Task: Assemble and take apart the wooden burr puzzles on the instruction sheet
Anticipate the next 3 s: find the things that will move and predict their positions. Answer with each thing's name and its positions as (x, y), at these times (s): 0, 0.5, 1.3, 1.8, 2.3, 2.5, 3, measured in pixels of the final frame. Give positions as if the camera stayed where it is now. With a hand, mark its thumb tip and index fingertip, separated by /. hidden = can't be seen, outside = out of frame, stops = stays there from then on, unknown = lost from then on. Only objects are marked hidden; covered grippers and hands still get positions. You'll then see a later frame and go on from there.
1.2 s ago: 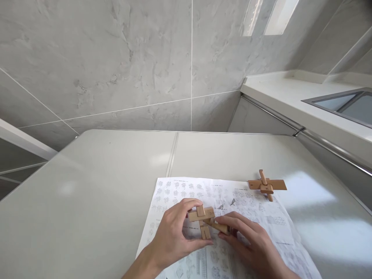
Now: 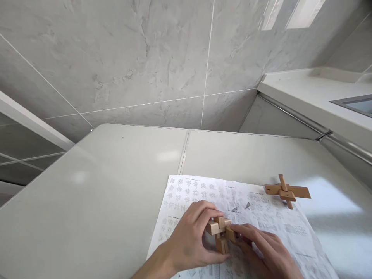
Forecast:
light wooden burr puzzle assembly: (220, 232) (223, 236) stops
notched wooden puzzle bar: (229, 233) (231, 239) (232, 239) (233, 240) (235, 234) (236, 235) (233, 235)
left hand: (231, 266)/(226, 219) (239, 273)/(230, 222) (232, 260)/(230, 223) (234, 260)/(229, 223) (231, 241)/(230, 222) (229, 239)/(231, 223) (250, 273)/(229, 225)
right hand: (241, 240)/(228, 228) (242, 245)/(231, 235) (243, 243)/(231, 235) (244, 244)/(233, 235) (228, 242)/(232, 226) (230, 238)/(233, 229) (241, 232)/(230, 217)

